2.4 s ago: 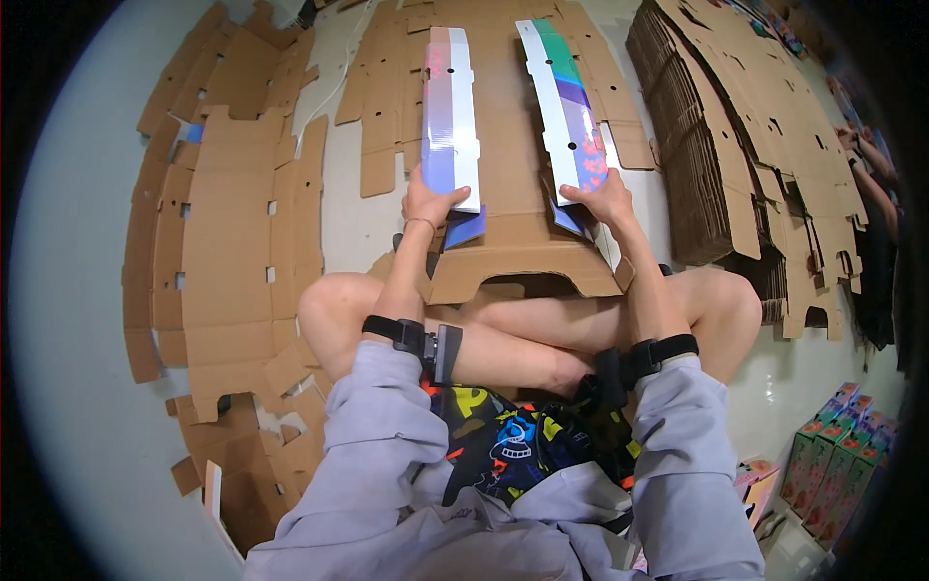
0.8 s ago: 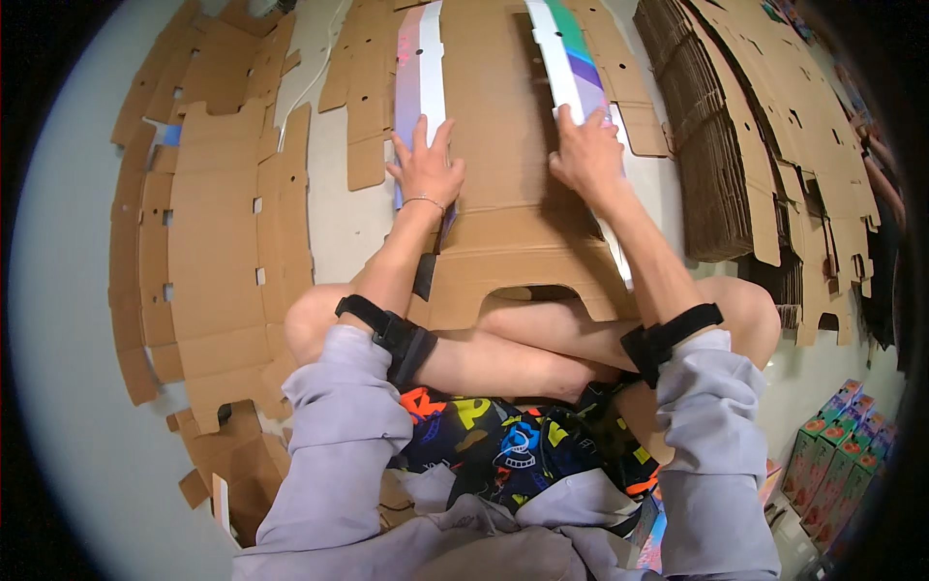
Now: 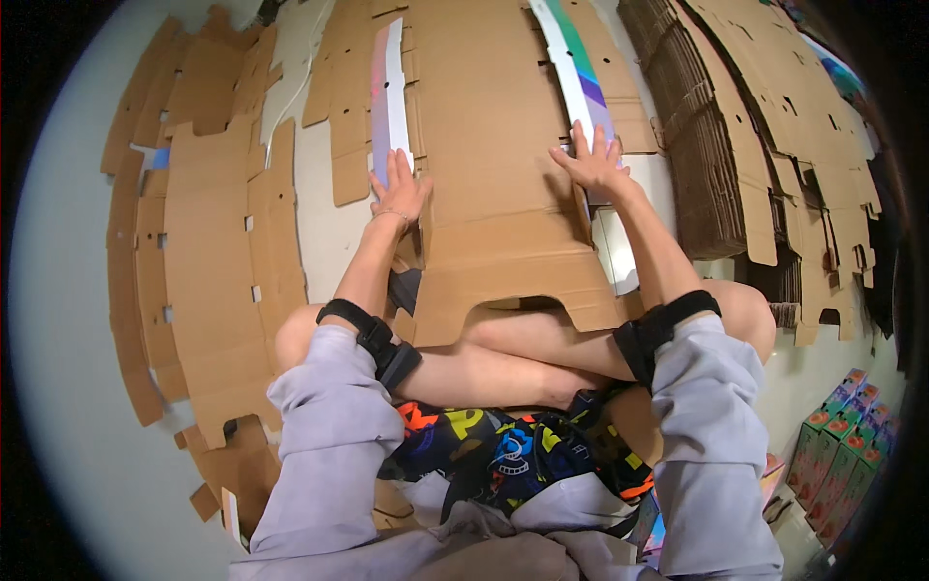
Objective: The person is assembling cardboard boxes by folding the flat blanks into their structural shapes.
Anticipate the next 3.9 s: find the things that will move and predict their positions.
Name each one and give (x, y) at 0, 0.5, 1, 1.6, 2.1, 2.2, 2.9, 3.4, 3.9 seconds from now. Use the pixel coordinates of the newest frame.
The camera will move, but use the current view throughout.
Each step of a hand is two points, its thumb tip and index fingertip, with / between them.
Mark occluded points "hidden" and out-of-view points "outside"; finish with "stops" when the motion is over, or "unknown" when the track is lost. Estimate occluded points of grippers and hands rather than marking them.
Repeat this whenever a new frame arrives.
left hand: (431, 180)/(399, 151) (415, 176)/(396, 146) (406, 196)/(404, 155) (408, 189)/(402, 146) (409, 191)/(400, 152) (411, 190)/(403, 151) (415, 195)/(378, 152) (425, 187)/(398, 128) (428, 171)/(423, 150)
right hand: (552, 154)/(581, 122) (586, 151)/(588, 123) (589, 164)/(581, 127) (582, 160)/(580, 125) (582, 164)/(583, 130) (585, 162)/(587, 130) (586, 164)/(618, 124) (574, 155)/(598, 101) (573, 157)/(562, 108)

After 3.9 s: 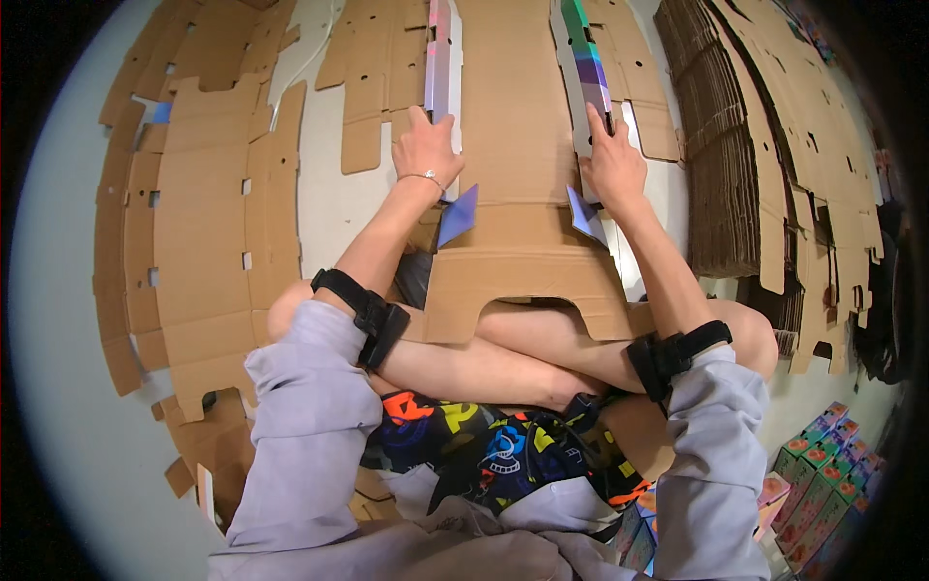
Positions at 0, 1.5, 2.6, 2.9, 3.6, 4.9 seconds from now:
cardboard box blank with colorful peach print: (512, 116) (531, 145) (523, 138) (526, 138) (530, 141) (522, 144)
left hand: (447, 150)/(445, 128) (518, 130)/(483, 102) (538, 132)/(494, 93) (544, 139)/(494, 92) (549, 145)/(490, 96) (504, 77)/(492, 57)
right hand: (598, 157)/(594, 107) (552, 142)/(581, 105) (546, 139)/(552, 117) (571, 154)/(555, 126) (497, 78)/(543, 57) (537, 89)/(545, 64)

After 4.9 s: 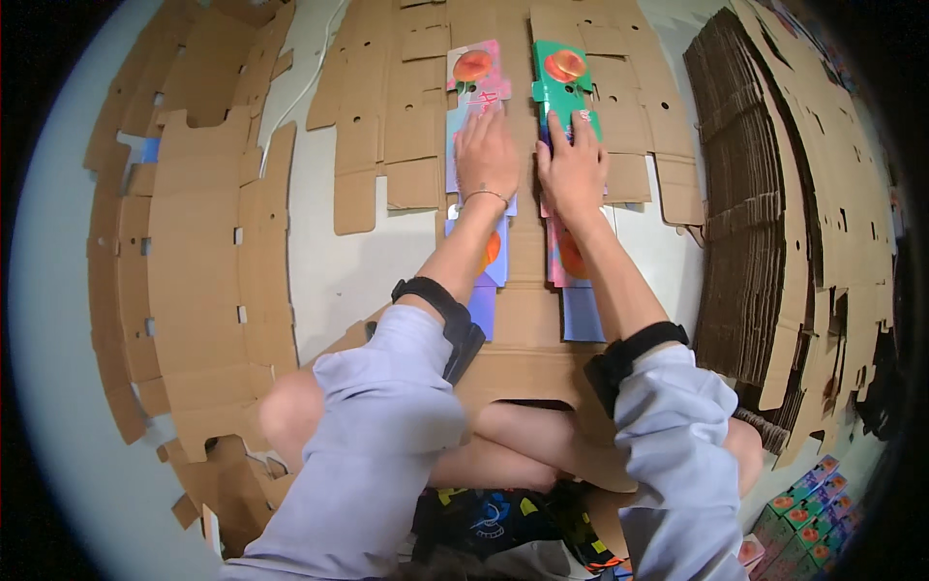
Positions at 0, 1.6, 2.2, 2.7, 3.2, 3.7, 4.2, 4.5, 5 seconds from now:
cardboard box blank with colorful peach print: (524, 211) (529, 238) (535, 227) (528, 192) (515, 204) (507, 209) (520, 210) (519, 211) (528, 220)
left hand: (507, 131)/(495, 104) (506, 181)/(502, 139) (516, 179)/(503, 132) (461, 235)/(448, 175) (474, 296)/(484, 226) (444, 267)/(428, 244) (382, 250)/(378, 214) (380, 264)/(396, 214) (376, 248)/(374, 201)
right hand: (544, 146)/(555, 116) (544, 187)/(567, 149) (546, 188)/(574, 143) (633, 232)/(664, 174) (597, 306)/(573, 241) (590, 297)/(575, 258) (699, 280)/(703, 252) (681, 303)/(683, 278) (701, 291)/(684, 279)

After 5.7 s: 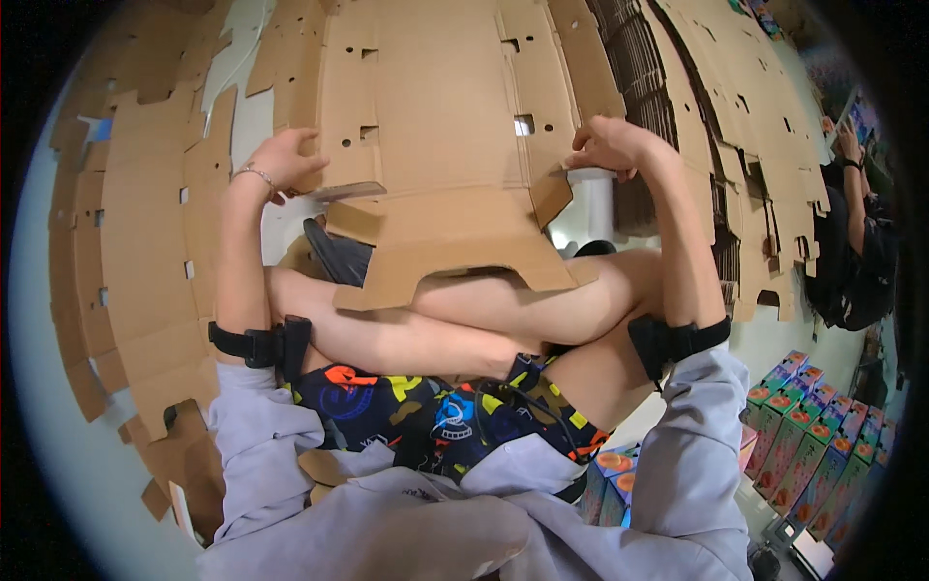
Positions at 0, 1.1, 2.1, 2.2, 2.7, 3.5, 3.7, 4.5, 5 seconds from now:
cardboard box blank with colorful peach print: (443, 102) (419, 73) (418, 72) (417, 74) (416, 71) (414, 70) (415, 69) (423, 86) (433, 82)
left hand: (320, 164)/(313, 133) (367, 157)/(368, 116) (387, 172)/(374, 135) (406, 197)/(419, 154) (393, 193)/(420, 156) (347, 124)/(366, 116) (340, 128)/(358, 126) (396, 117)/(399, 127) (406, 134)/(392, 115)
right hand: (572, 163)/(584, 154) (590, 134)/(600, 115) (543, 170)/(507, 143) (560, 171)/(510, 148) (562, 201)/(506, 139) (538, 127)/(527, 121) (531, 100)/(522, 105) (534, 94)/(526, 107) (495, 136)/(522, 108)

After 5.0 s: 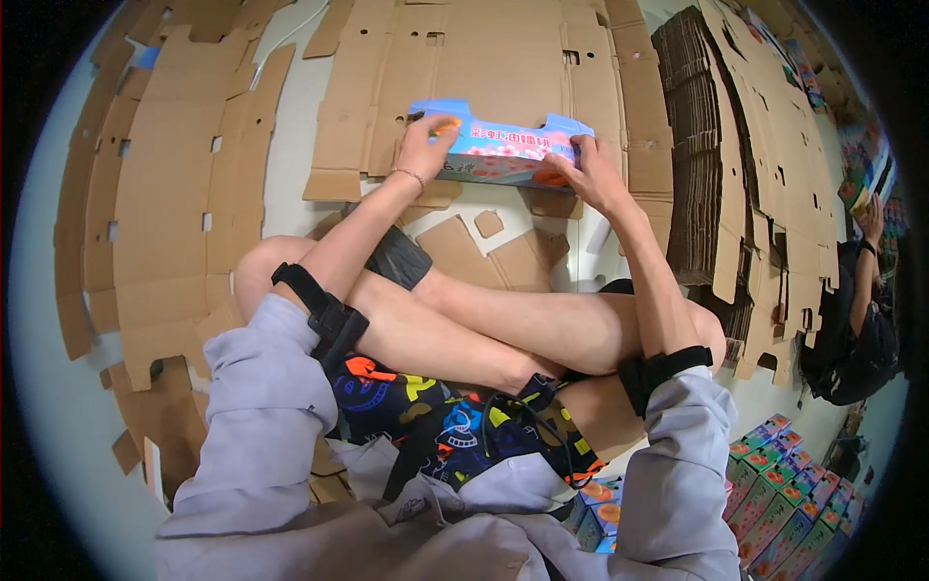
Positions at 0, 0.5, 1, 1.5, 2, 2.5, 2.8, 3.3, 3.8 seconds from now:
left hand: (463, 135)/(451, 113) (464, 183)/(459, 145) unknown
right hand: (551, 158)/(579, 136) (552, 196)/(563, 174) (536, 234)/(549, 213) (520, 240)/(549, 217) (498, 193)/(519, 219) (499, 185)/(516, 211) (501, 183)/(509, 212) (492, 183)/(505, 215) (502, 179)/(503, 208)

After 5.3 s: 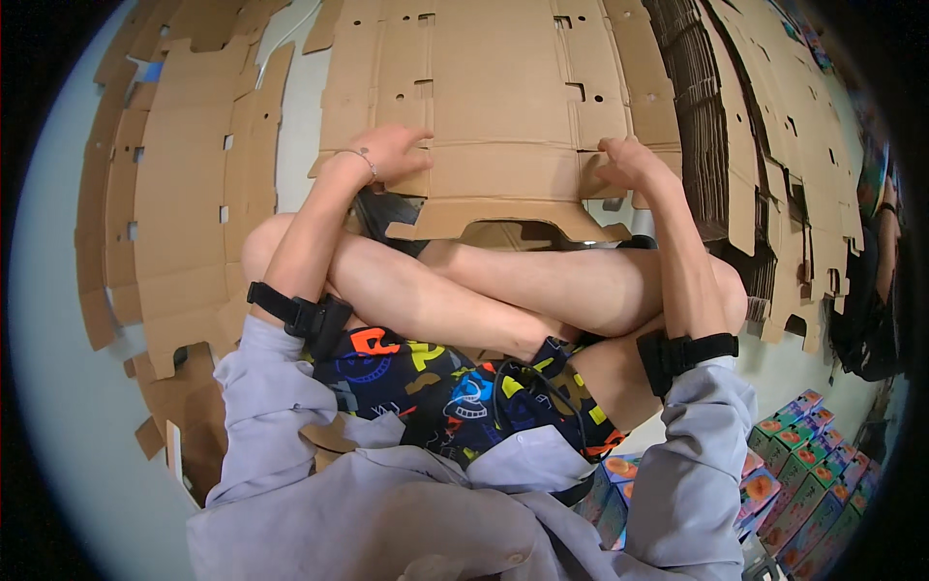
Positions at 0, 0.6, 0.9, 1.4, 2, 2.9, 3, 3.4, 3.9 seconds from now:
cardboard box blank with colorful peach print: (499, 81) (500, 83) (501, 83) (500, 81) (498, 75) (497, 73) (499, 64) outside outside
left hand: (427, 166)/(426, 142) (428, 158)/(421, 135) (432, 162)/(423, 142) (430, 159)/(425, 140) (430, 162)/(430, 138) (425, 162)/(422, 141) (428, 161)/(428, 139) (360, 62)/(358, 42) (344, 61)/(380, 63)
right hand: (605, 173)/(606, 150) (571, 186)/(583, 168) unknown

